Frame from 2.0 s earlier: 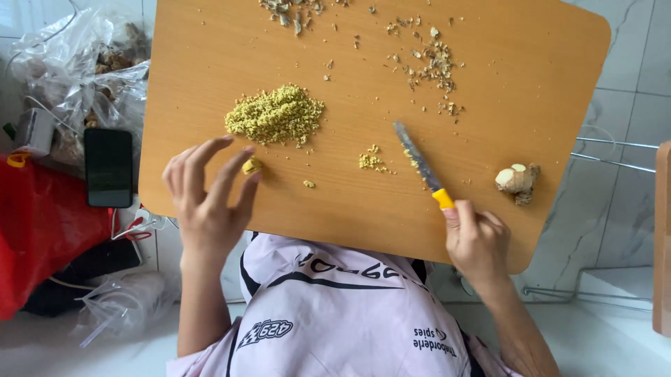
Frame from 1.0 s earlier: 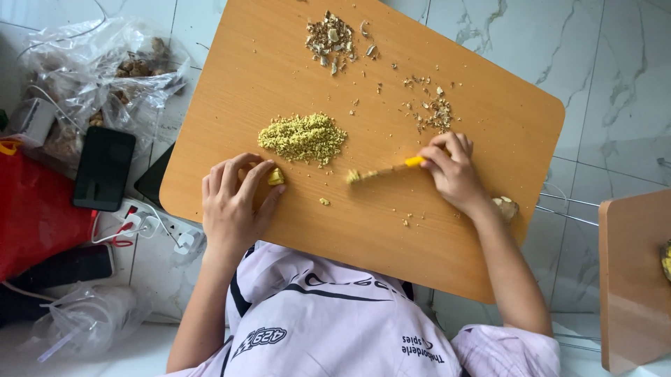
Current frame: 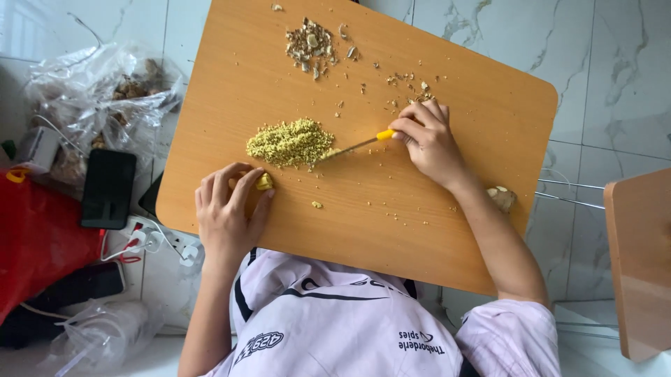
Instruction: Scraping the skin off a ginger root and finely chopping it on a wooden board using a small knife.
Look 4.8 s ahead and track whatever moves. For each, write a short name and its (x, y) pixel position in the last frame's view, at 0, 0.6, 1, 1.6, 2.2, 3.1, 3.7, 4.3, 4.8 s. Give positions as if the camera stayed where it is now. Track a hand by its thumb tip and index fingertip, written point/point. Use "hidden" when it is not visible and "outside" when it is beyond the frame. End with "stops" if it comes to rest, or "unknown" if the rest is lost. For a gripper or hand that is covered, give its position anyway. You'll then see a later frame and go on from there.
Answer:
small knife with yellow handle: (367, 142) (391, 195) (450, 188) (488, 236) (561, 212) (543, 208) (541, 207) (535, 207) (528, 205)
peeled yellow ginger chunk: (264, 181) (330, 205) (292, 183) stops
left hand: (274, 189)/(261, 171) (337, 217)/(333, 196) (302, 192)/(299, 166) (356, 234)/(364, 222) (456, 291)/(482, 258) (345, 154)/(381, 118) (371, 175)/(363, 122) (354, 157)/(371, 134) (360, 164)/(378, 138)
right hand: (388, 133)/(391, 131) (414, 221)/(412, 215) (457, 218)/(461, 210) (497, 265)/(503, 252) (534, 234)/(537, 226) (524, 231)/(526, 222) (519, 233)/(528, 227) (515, 233)/(525, 227) (510, 230)/(523, 223)

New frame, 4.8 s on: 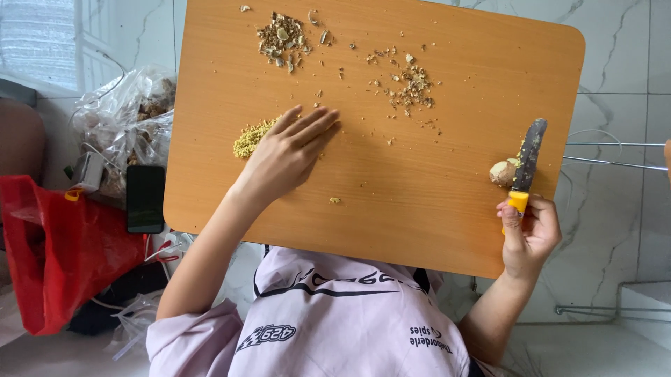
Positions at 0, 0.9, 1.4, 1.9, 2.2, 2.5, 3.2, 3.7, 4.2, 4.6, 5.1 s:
small knife with yellow handle: (523, 176) (513, 173) (510, 172) (508, 174) (502, 172) (496, 172) (495, 170) (488, 170) (372, 193) (372, 197) (374, 200)
left hand: (323, 150)/(338, 121) (336, 170)/(319, 124) (312, 156)/(320, 148) (315, 154)/(317, 124) (332, 154)/(323, 121) (280, 145)/(272, 149) (284, 175)/(291, 146) (314, 188)/(318, 177) (314, 202)/(322, 192) (309, 204)/(316, 182) (308, 206)/(316, 186)
right hand: (504, 206)/(520, 197) (497, 199)/(512, 191) (496, 200)/(510, 194) (494, 201)/(507, 194) (489, 200)/(503, 193) (485, 200)/(499, 193) (484, 197)/(498, 191) (477, 195)/(490, 190) (396, 199)/(390, 189) (403, 202)/(390, 190) (406, 202)/(389, 194)

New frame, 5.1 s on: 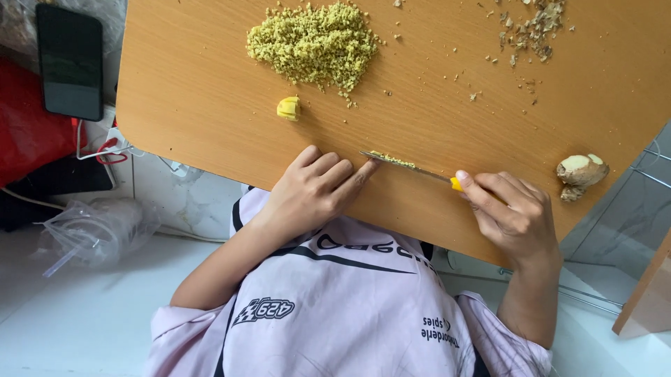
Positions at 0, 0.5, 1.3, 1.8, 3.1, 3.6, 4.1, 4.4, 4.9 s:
small knife with yellow handle: (432, 174) (432, 172) (446, 178) (435, 179) (428, 185) (423, 181) (447, 176) (439, 188) (418, 191)
thin ginger sliver: (375, 158) (376, 158) (381, 156) (377, 160) (379, 150) (379, 150) (387, 149) stops
left hand: (356, 176)/(376, 152) (362, 172)/(379, 152) (363, 171)/(384, 150) (360, 173)/(377, 155) (362, 174)/(373, 155) (361, 174)/(374, 154) (383, 147)/(384, 137) (384, 152)/(381, 151) (381, 160)/(384, 153)
right hand: (470, 187)/(460, 177) (479, 179)/(460, 173) (488, 186)/(480, 178) (474, 190)/(466, 179) (465, 194)/(463, 183) (453, 190)/(457, 182) (463, 192)/(478, 181) (453, 206)/(467, 193) (440, 212)/(447, 195)

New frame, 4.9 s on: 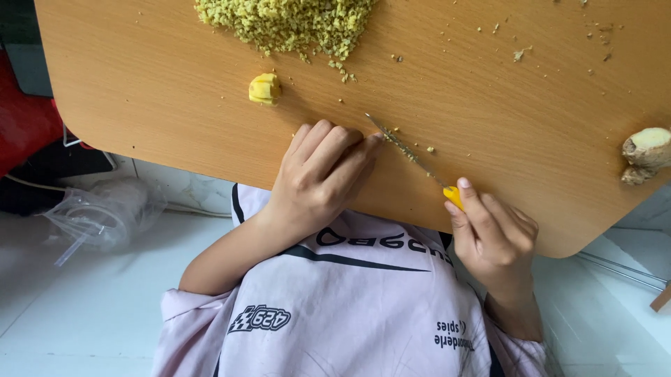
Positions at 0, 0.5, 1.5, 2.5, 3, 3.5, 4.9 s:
small knife with yellow handle: (428, 173) (424, 170) (432, 174) (450, 171) (472, 171) (648, 176) (526, 177)
left hand: (373, 146)/(377, 137) (373, 140)/(378, 133) (379, 138)/(371, 134) (389, 159)/(401, 149) (426, 190)/(460, 120) (436, 220)/(485, 170) (323, 170)/(383, 153)
right hand: (455, 198)/(464, 180) (451, 194)/(459, 179) (448, 202)/(464, 191) (459, 201)/(474, 185) (486, 226)/(489, 198) (608, 226)/(645, 210) (541, 217)/(576, 197)

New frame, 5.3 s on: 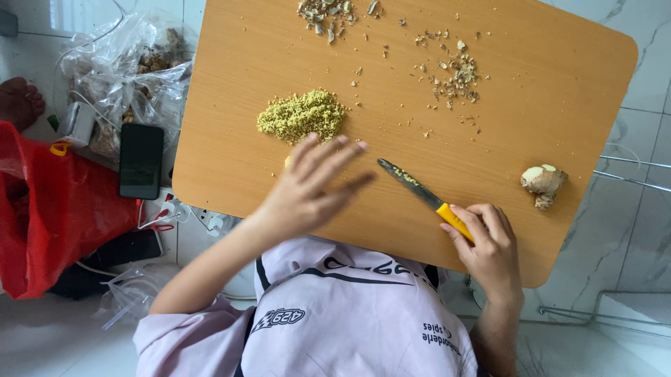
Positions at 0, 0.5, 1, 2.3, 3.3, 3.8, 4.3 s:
small knife with yellow handle: (430, 199) (396, 201) (428, 203) (375, 200) (408, 177) stops
left hand: (360, 190)/(373, 179) (353, 193)/(352, 142) (303, 160)/(313, 144) (288, 162)/(297, 155) (281, 166)/(292, 158) (281, 162)/(291, 158) (290, 163)/(300, 153)
right hand: (444, 224)/(453, 207) (418, 222)/(419, 212) (443, 227)/(453, 214) (398, 218)/(398, 208) (426, 199)/(428, 191) (427, 201)/(427, 193) (425, 204)/(426, 195)

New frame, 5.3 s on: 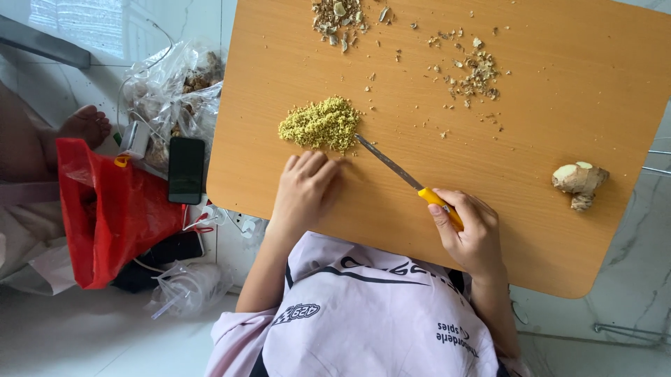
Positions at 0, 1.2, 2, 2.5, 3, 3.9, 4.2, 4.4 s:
small knife with yellow handle: (410, 180) (410, 179) (406, 175) (406, 175) (420, 175) (387, 214) stops
peeled yellow ginger chunk: hidden (341, 184) (381, 218) (376, 230) (365, 201) (339, 172) stops
left hand: (338, 171)/(344, 167) (349, 192)/(343, 169) (379, 229)/(377, 189) (385, 253)/(381, 213) (371, 212)/(371, 192) (340, 178)/(335, 173) stops
right hand: (432, 204)/(434, 196) (431, 204)/(434, 193) (423, 199)/(430, 188) (422, 197)/(431, 187) (432, 205)/(433, 189) (421, 236)/(394, 216) (415, 234)/(390, 219) (416, 229)/(388, 212)

